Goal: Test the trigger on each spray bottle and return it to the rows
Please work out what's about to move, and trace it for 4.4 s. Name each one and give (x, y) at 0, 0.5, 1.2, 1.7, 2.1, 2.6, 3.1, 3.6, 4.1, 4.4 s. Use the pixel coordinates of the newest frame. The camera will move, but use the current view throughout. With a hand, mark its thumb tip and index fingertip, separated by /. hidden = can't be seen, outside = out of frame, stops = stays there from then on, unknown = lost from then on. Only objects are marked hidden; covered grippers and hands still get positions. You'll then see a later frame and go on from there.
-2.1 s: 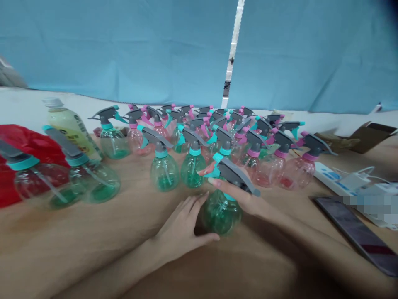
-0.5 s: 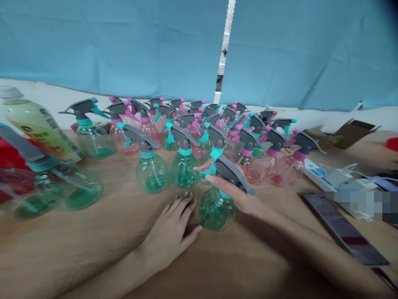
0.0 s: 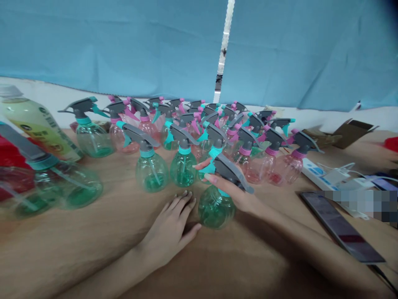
right hand: (208, 179)/(202, 173) (208, 179)/(203, 173) (208, 180)/(203, 172) (208, 178)/(204, 172) (209, 176)/(206, 178) (211, 174)/(211, 186) (208, 179)/(204, 173) stops

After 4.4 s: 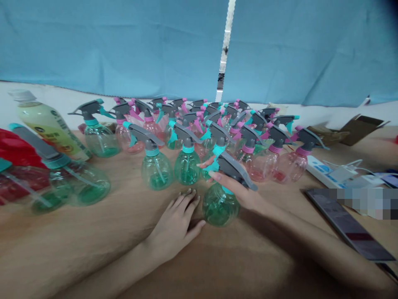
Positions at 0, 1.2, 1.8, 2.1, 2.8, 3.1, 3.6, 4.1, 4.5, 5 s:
right hand: (211, 175)/(207, 169) (212, 174)/(208, 172) (214, 174)/(214, 183) (211, 176)/(208, 176) (212, 177)/(208, 171) stops

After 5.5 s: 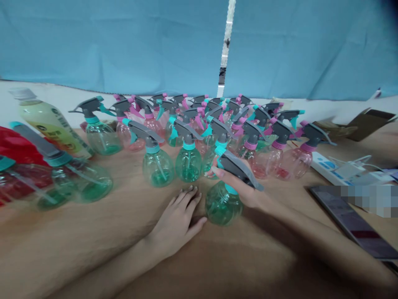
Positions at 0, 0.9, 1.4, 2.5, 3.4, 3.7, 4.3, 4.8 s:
green spray bottle with grey and teal trigger: (225, 193) (225, 193) (225, 193) (225, 193) (227, 194) (225, 193) (164, 201) (122, 187)
left hand: (204, 218)/(201, 196) (204, 219)/(201, 196) (204, 218)/(201, 196) (204, 218)/(202, 196) (203, 218)/(201, 196) (204, 223)/(205, 196) (173, 216)/(163, 191) (122, 197)/(106, 178)
right hand: (213, 171)/(215, 177) (214, 175)/(210, 171) (214, 175)/(210, 170) (214, 176)/(210, 170) (215, 176)/(211, 174) (212, 176)/(204, 167) (130, 183)/(137, 184) (109, 157)/(123, 135)

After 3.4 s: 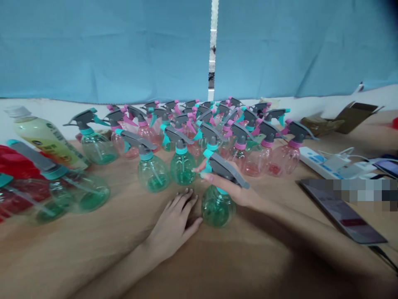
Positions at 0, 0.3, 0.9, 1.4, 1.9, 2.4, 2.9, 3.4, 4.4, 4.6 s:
green spray bottle with grey and teal trigger: (218, 194) (216, 194) (161, 205) (121, 194) (117, 174) stops
green spray bottle with grey and teal trigger: (151, 165) (151, 165) (151, 165) (151, 165) (152, 168) (154, 176) (166, 202) (195, 214) (217, 200) (214, 198)
left hand: (200, 219)/(197, 199) (201, 224)/(200, 199) (168, 220)/(158, 197) (119, 206)/(103, 188) (117, 189)/(104, 174) (113, 182)/(101, 167) (166, 249)/(143, 205) (207, 254)/(189, 205) (195, 227)/(191, 194) (194, 227)/(190, 196)
right hand: (204, 178)/(201, 177) (201, 179)/(195, 171) (124, 191)/(132, 191) (103, 169)/(116, 147) (133, 148)/(139, 132) (128, 157)/(134, 143) (130, 194)/(151, 182) (195, 249)/(187, 200) (200, 189)/(196, 179) (197, 186)/(189, 177)

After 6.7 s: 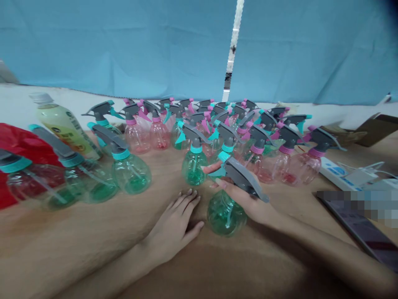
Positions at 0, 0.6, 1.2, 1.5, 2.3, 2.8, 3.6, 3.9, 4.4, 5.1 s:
right hand: (217, 183)/(207, 171) (217, 182)/(213, 182) (221, 181)/(219, 185) (219, 182)/(213, 178) (218, 184)/(213, 178) (221, 183)/(211, 175) (217, 186)/(211, 169) (217, 188)/(211, 166) (219, 185)/(211, 178) (221, 185)/(215, 186)

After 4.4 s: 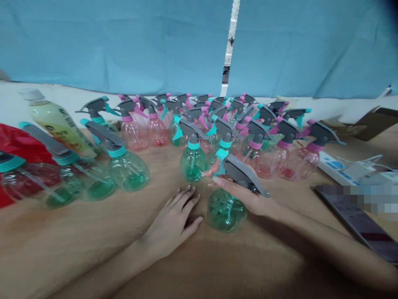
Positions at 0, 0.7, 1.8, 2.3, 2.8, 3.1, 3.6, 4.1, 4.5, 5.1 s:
right hand: (216, 181)/(208, 175) (217, 181)/(212, 182) (216, 184)/(211, 166) (217, 184)/(211, 167) (217, 186)/(208, 174) (216, 186)/(209, 179) (219, 181)/(221, 187) (216, 182)/(208, 175) (216, 179)/(208, 169) (215, 179)/(208, 165)

